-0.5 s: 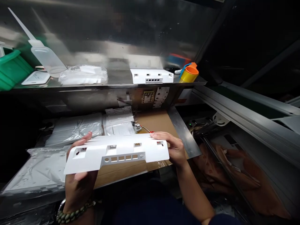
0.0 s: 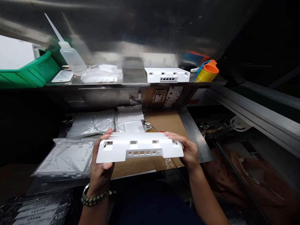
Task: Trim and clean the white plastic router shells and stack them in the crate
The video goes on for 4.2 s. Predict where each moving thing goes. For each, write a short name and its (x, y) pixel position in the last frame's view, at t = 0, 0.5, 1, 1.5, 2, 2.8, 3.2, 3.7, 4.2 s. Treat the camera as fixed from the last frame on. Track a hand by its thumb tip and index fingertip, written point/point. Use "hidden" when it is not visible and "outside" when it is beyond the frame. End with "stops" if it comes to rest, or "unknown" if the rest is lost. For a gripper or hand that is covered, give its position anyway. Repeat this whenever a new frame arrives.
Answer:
white plastic router shell: (140, 147) (113, 158) (88, 161) (95, 155) (113, 152) (119, 162) (123, 159) (125, 154) (122, 153)
small white cleaning sponge: hidden (152, 137) (153, 127) (148, 125) (145, 130) (145, 149) (145, 148) (141, 149) (133, 164)
left hand: (105, 162)/(108, 135) (91, 162)/(91, 155) (68, 170)/(68, 160) (74, 163)/(75, 153) (98, 165)/(87, 155) (108, 183)/(91, 171) (111, 177)/(94, 167) (100, 167)/(103, 156) (103, 163)/(109, 149)
right hand: (171, 144)/(170, 137) (154, 136)/(152, 135) (152, 128)/(151, 126) (148, 124)/(148, 125) (141, 130)/(139, 129) (140, 148)/(138, 148) (140, 147)/(138, 148) (136, 149)/(135, 149) (128, 168)/(126, 168)

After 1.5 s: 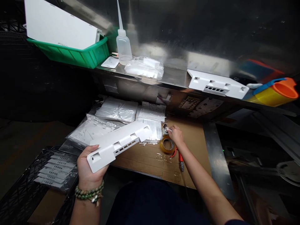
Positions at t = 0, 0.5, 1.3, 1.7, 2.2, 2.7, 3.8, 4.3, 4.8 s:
white plastic router shell: (118, 144) (136, 149) (141, 164) (146, 162) (147, 156) (145, 154) (153, 161) (156, 160) (159, 155)
small white cleaning sponge: (169, 130) (175, 140) (172, 163) (173, 162) (168, 161) (158, 175) (189, 137) (188, 138) (193, 130)
left hand: (101, 145)/(103, 136) (123, 159)/(114, 143) (129, 183)/(116, 163) (134, 179)/(119, 159) (124, 162)/(127, 150) (127, 158)/(134, 146) (92, 192)/(124, 151) (122, 166)/(130, 150) unknown
right hand: (169, 129)/(169, 129) (171, 139)/(169, 137) (167, 160)/(165, 159) (167, 159)/(165, 159) (163, 158)/(162, 159) (152, 177)/(150, 177) (189, 138)/(181, 139) (189, 139)/(182, 140) (195, 129)/(189, 128)

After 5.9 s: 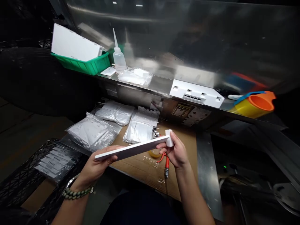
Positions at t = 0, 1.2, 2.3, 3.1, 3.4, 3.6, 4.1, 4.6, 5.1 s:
white plastic router shell: (132, 149) (126, 139) (110, 144) (118, 161) (123, 162) (125, 160) (126, 164) (62, 166) (74, 221)
small white cleaning sponge: (169, 138) (126, 160) (153, 142) (153, 125) (156, 127) (142, 135) (133, 141) (156, 147) (156, 147)
red air blow gun: (166, 161) (166, 161) (166, 161) (166, 161) (166, 161) (166, 161) (166, 161) (166, 151) (177, 155)
left hand: (119, 157)/(119, 149) (108, 134)/(121, 127) (75, 145)/(87, 131) (86, 158)/(98, 141) (96, 159)/(109, 140) (112, 156)/(110, 140) (122, 157)/(117, 142) (45, 181)/(54, 167) outside
right hand: (171, 131)/(165, 136) (124, 164)/(119, 159) (152, 143)/(150, 142) (153, 126)/(150, 125) (156, 127)/(155, 126) (142, 136)/(139, 133) (136, 142)/(134, 140) (163, 154)/(165, 149) (177, 156)/(165, 155)

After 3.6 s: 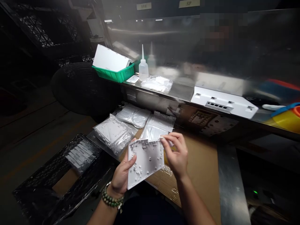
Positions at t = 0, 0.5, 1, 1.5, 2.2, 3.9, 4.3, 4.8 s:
white plastic router shell: (145, 161) (147, 165) (92, 158) (93, 211) (101, 190) (176, 186) (199, 206) (192, 188)
small white cleaning sponge: (162, 139) (153, 144) (171, 154) stops
red air blow gun: (184, 165) (184, 165) (182, 160) (196, 165) (146, 191) (189, 165) stops
left hand: (136, 155)/(132, 141) (144, 158)/(139, 143) (80, 168)/(86, 158) (85, 220)/(86, 213) (100, 190)/(103, 188) (155, 152)/(155, 152) (154, 141)/(154, 140) (153, 137)/(151, 137)
right hand: (164, 139)/(162, 137) (158, 145)/(156, 142) (179, 162)/(181, 158) (197, 167)/(182, 163) (145, 202)/(151, 197) (196, 194)/(190, 188) outside/(215, 218) (216, 215)/(209, 204)

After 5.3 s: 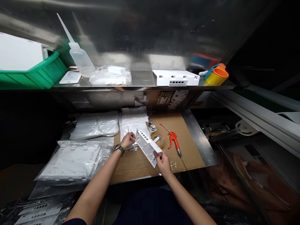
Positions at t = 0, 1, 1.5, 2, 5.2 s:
white plastic router shell: (148, 147) (149, 143) (173, 144) (143, 150) (82, 167)
clear plastic bag: (134, 130) (135, 129) (158, 131) (140, 158) (86, 166)
left hand: (136, 137)/(135, 136) (137, 128)/(141, 120) (144, 148)/(155, 131) (170, 189)/(172, 168) unknown
right hand: (156, 152)/(155, 147) (156, 153)/(155, 146) (182, 146)/(177, 143) (155, 151)/(152, 146) (207, 148)/(202, 140)

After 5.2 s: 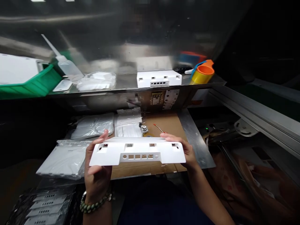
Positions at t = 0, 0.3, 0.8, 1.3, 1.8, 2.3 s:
white plastic router shell: (138, 152) (135, 154) (132, 154) (125, 150) (124, 149) (130, 153)
right hand: (170, 149)/(167, 140) (164, 148)/(160, 140) (163, 151)/(159, 144) (167, 145)/(158, 139) (161, 146)/(154, 139) (161, 141)/(158, 133)

